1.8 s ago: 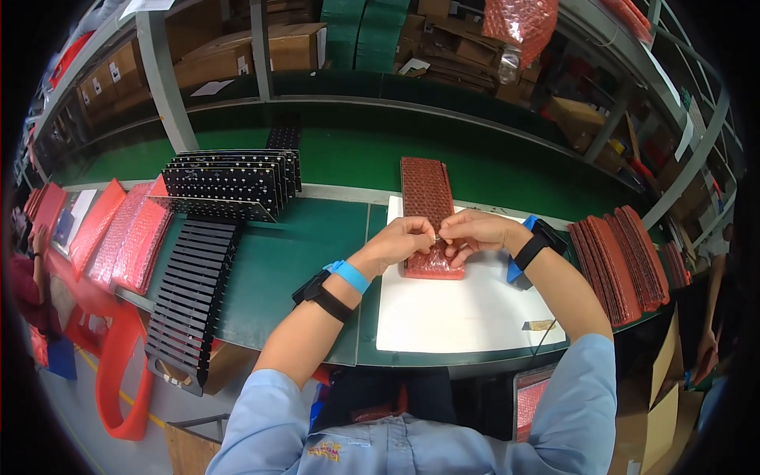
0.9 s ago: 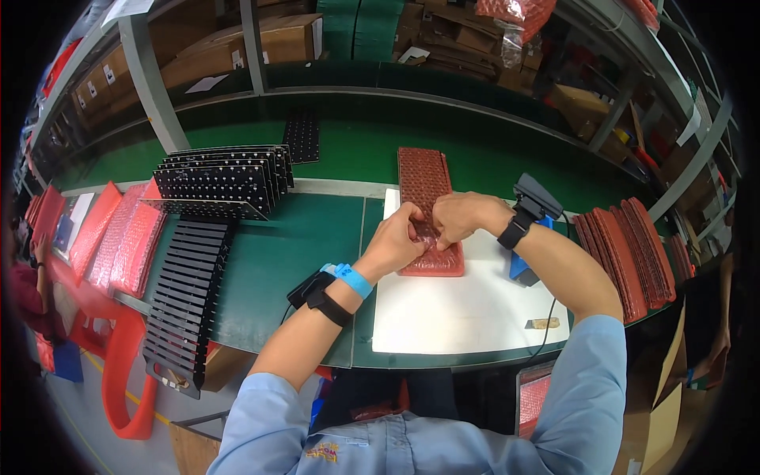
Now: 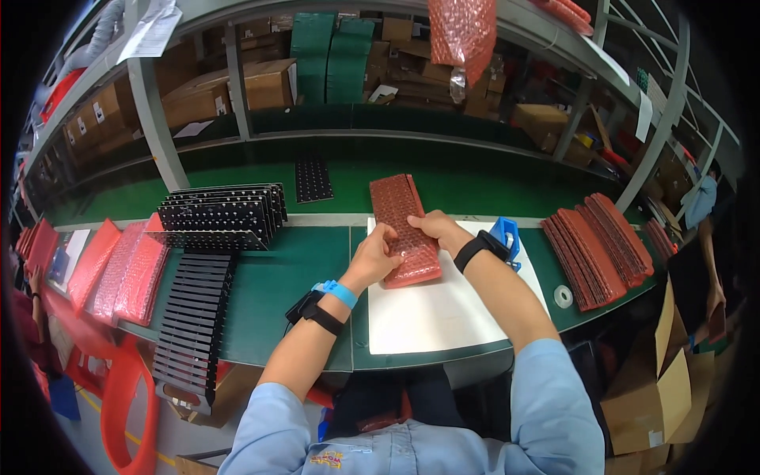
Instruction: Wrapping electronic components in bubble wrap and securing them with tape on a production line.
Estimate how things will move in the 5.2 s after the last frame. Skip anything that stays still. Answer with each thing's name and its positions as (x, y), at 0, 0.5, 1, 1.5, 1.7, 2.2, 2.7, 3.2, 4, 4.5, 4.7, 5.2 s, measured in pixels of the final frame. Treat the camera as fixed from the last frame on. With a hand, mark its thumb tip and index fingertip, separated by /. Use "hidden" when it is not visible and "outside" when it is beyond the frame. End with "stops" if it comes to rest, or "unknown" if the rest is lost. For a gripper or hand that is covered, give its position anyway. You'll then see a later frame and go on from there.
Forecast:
bubble-wrapped bundle of circuit boards: (404, 228) (413, 229) (428, 226) (594, 203) (593, 246) hidden hidden hidden hidden hidden hidden hidden
long pink bubble wrap strip: (386, 418) (386, 418) (386, 418) (384, 421) (383, 422) (381, 425) (504, 406) (560, 441) (409, 333) (410, 285) (402, 287) (402, 263)
black keyboard circuit board: (313, 180) (313, 180) (313, 180) (313, 180) (313, 180) (313, 180) (313, 180) (313, 180) (313, 180) (313, 180) (313, 180) (448, 154)
left hand: (400, 257)/(392, 235) (406, 228)/(400, 195) (421, 239)/(412, 190) (403, 217)/(414, 189) (425, 280)/(435, 249) (317, 423)/(321, 408) (348, 409)/(351, 384) (408, 465)/(439, 431) (422, 399)/(407, 337) (427, 376)/(428, 352) (411, 357)/(411, 336) (422, 319)/(421, 297)
right hand: (406, 213)/(411, 222) (427, 234)/(408, 232) (437, 231)/(420, 229) (596, 218)/(603, 209) (596, 249)/(602, 239) (411, 424)/(397, 412) (512, 439)/(523, 390) outside/(584, 447) (453, 410)/(449, 400) (438, 325)/(438, 313) (448, 240)/(451, 224) (438, 174)/(449, 163)

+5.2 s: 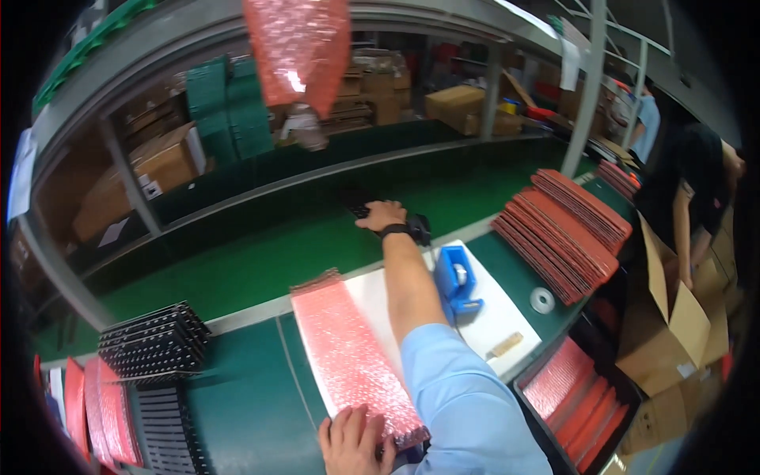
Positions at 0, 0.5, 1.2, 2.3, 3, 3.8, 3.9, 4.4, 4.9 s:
long pink bubble wrap strip: (350, 356) (350, 398) (329, 437) (380, 394) (389, 389) (378, 430) (371, 431) (360, 430) (381, 470)
black keyboard circuit board: (359, 207) (328, 297) (336, 395) (335, 402) (352, 401) (335, 437) outside (349, 440) hidden
black keyboard circuit board: hidden hidden (153, 395) (153, 395) (153, 395) (153, 395) (153, 395) (153, 395) (138, 415)
left hand: (387, 437)/(377, 417) (380, 461)/(372, 441) outside/(362, 469) (379, 465)/(373, 443) (385, 460)/(384, 436) (403, 463)/(405, 442) (406, 464)/(408, 443) outside outside
right hand: (359, 226)/(368, 207) (321, 333)/(340, 285) (329, 415)/(349, 382) (322, 291)/(325, 280) (328, 313)/(323, 301) (321, 236)/(308, 229) (332, 240)/(319, 230) (404, 458)/(396, 458) (151, 451)/(143, 433)

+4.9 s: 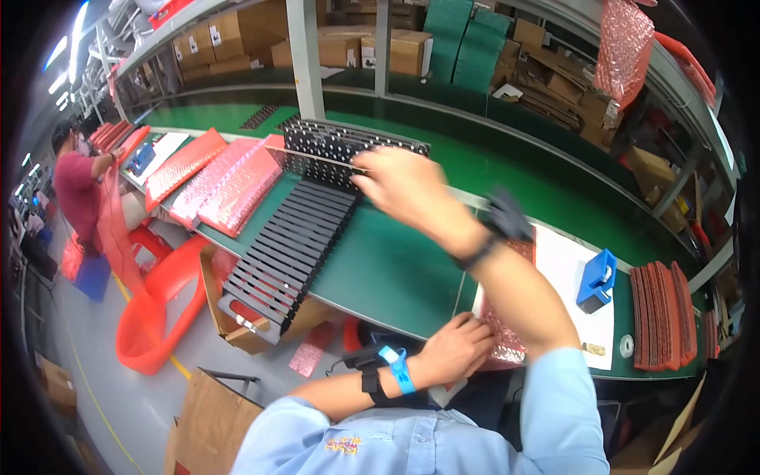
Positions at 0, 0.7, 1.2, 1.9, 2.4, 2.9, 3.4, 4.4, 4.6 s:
long pink bubble wrap strip: (505, 327) (498, 333) (509, 333) (523, 330) (546, 290) (525, 295) (523, 300) (506, 307) (518, 295)
black keyboard circuit board: (323, 169) (515, 270) (504, 268) (510, 262) (580, 220) (534, 264) (533, 261) (531, 255) (531, 255)
left hand: (478, 355)/(493, 337) (485, 332)/(497, 310) (492, 326)/(504, 311) (513, 323)/(525, 310) (506, 336)/(522, 326) (482, 348)/(499, 327) (496, 346)/(509, 330) (433, 404)/(447, 397) (481, 368)/(489, 357)
right hand: (359, 181)/(363, 167) (531, 264)/(534, 257) (527, 257)/(537, 243) (522, 216)/(522, 205) (589, 196)/(597, 177) (529, 307)/(526, 299) (533, 303)/(530, 291) (504, 308)/(519, 286) (504, 310)/(519, 291)

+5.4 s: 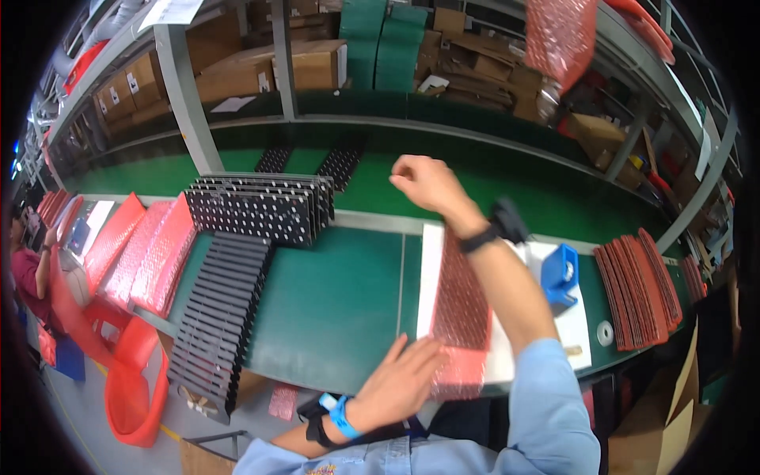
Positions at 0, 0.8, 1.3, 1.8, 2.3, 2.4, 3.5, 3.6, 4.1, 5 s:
long pink bubble wrap strip: (461, 321) (428, 336) (417, 371) (495, 362) (494, 363) (489, 366) (472, 352) (474, 335) (452, 313) (443, 382)
black keyboard circuit board: (341, 164) (447, 222) (452, 277) (466, 276) (473, 274) (469, 271) (472, 304) hidden hidden hidden
black keyboard circuit board: (273, 160) (273, 160) (273, 160) (273, 160) (273, 160) (273, 160) (273, 160) (273, 160) (391, 159) (467, 295)
left hand: (427, 381)/(444, 355) (417, 372)/(425, 355) (417, 380)/(414, 361) (458, 369)/(471, 340) (473, 371)/(485, 344) (472, 375)/(483, 349) (443, 407)/(454, 398) (443, 404)/(451, 394) (436, 394)/(441, 390) (432, 385)/(437, 379)
right hand: (391, 186)/(397, 180) (430, 248)/(443, 221) (430, 300)/(446, 276) (467, 228)/(483, 208) (480, 217)/(480, 210) (487, 214)/(484, 199) (453, 305)/(459, 283) (410, 218)/(419, 205) (391, 172)/(401, 156) (447, 319)/(466, 298)

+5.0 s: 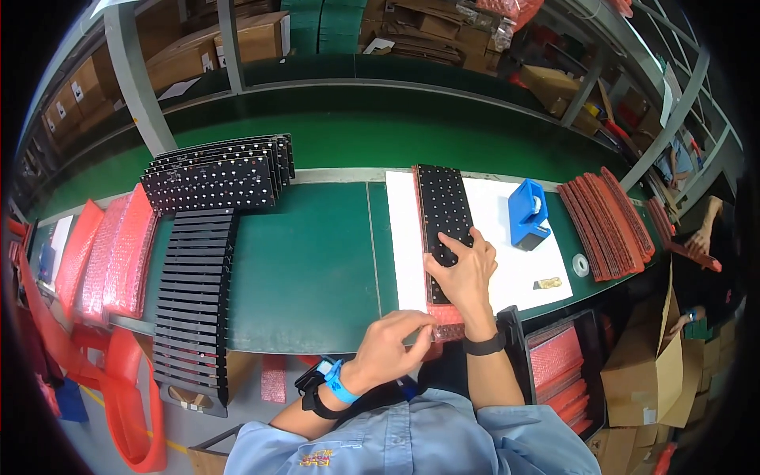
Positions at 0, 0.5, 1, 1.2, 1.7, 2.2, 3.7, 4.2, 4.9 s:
long pink bubble wrap strip: (444, 318) (481, 314) (471, 320) (470, 309) (484, 300) (464, 290) (465, 332) stops
black keyboard circuit board: (448, 228) (468, 230) (482, 225) (509, 209) (639, 330) (499, 259) hidden hidden hidden
black keyboard circuit board: (208, 186) (208, 186) (208, 186) (208, 186) (208, 186) (208, 186) (295, 148) (441, 232) (440, 232)
left hand: (429, 329)/(432, 322) (473, 316)/(486, 297) (459, 328)/(476, 314) (444, 338)/(464, 326) (449, 348)/(463, 336) (447, 355)/(458, 348) (379, 377)/(378, 356) (465, 324)/(472, 292) (461, 316)/(471, 290)
right hand: (428, 260)/(443, 237) (455, 170)/(462, 151) (461, 170)/(457, 155) (476, 140)/(471, 115) (555, 203)/(574, 183) (487, 282)/(482, 273) (314, 144)/(295, 99) (465, 229)/(462, 214) (426, 169)/(423, 151)

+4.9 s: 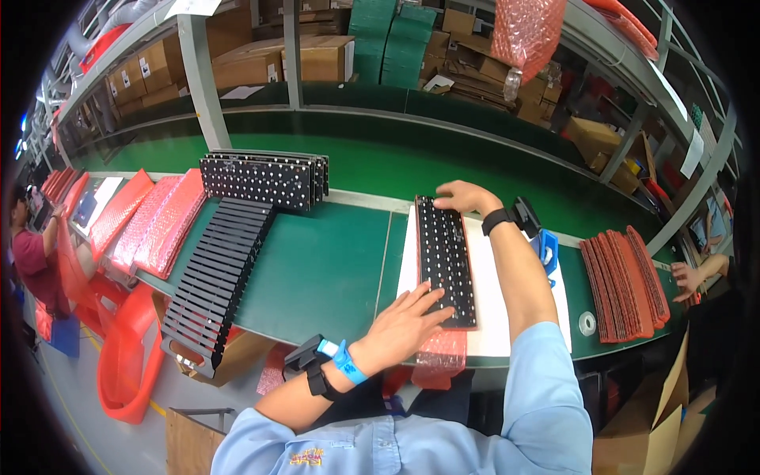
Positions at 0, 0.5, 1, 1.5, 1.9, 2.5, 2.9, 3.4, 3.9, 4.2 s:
long pink bubble wrap strip: (443, 351) (447, 348) (454, 294) (438, 313) (428, 309) (417, 281) (440, 281) (439, 277) (435, 300) (436, 298)
black keyboard circuit board: (445, 261) (445, 239) (467, 242) hidden hidden hidden hidden hidden hidden hidden
small blade with taped handle: (545, 338) (545, 338) (545, 338) (545, 338) (545, 338) (545, 338) (544, 336) (490, 325) (412, 280) (416, 281)
left hand: (436, 332)/(449, 310) (436, 337)/(456, 319) (432, 344)/(445, 328) (404, 423)/(407, 419) (400, 444)/(413, 437) (397, 409)/(402, 400) (434, 329)/(458, 312) (425, 369)/(445, 349) (416, 375)/(424, 363) (412, 368)/(417, 358)
right hand: (437, 200)/(438, 184) (449, 184)/(446, 166) (493, 244)/(512, 222) (453, 293)/(450, 290) (434, 317)/(435, 309) (426, 335)/(435, 308) (550, 338)/(552, 328) (496, 329)/(494, 319) (413, 289)/(409, 271) (417, 291)/(411, 274)

